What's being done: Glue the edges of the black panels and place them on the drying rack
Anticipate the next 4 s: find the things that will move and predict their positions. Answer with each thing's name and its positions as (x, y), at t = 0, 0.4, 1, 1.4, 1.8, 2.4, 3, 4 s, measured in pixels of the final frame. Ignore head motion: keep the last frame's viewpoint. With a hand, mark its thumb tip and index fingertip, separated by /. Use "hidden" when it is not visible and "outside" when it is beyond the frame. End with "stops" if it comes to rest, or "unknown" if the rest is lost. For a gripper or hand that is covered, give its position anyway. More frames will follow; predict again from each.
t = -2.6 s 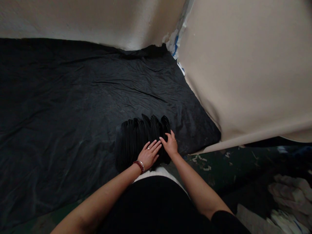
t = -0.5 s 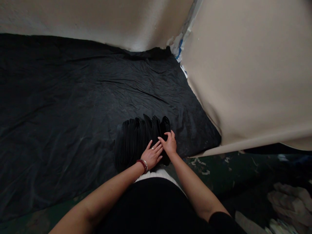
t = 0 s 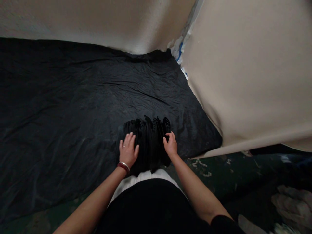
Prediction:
left hand: (137, 146)/(135, 137) (125, 139)/(121, 142) (133, 142)/(126, 141) (133, 142)/(126, 141) (133, 142)/(126, 141) (133, 142)/(126, 141) (132, 142)/(126, 141) (134, 143)/(129, 141)
right hand: (165, 138)/(165, 135) (164, 138)/(163, 136) (163, 139)/(162, 135) (158, 140)/(162, 136) (163, 140)/(160, 136) (160, 141)/(159, 137) stops

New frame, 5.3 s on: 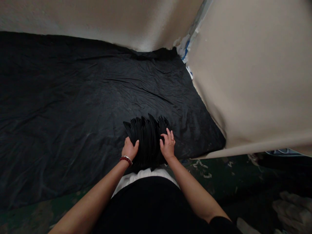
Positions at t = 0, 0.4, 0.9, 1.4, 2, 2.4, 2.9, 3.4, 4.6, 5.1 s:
right hand: (162, 140)/(160, 137) (157, 140)/(158, 138) (160, 140)/(159, 138) (157, 139)/(158, 138) (157, 139)/(156, 137) (157, 139)/(156, 137) (156, 138)/(156, 137) (159, 140)/(156, 137) (154, 140)/(155, 137) (154, 140)/(155, 137)

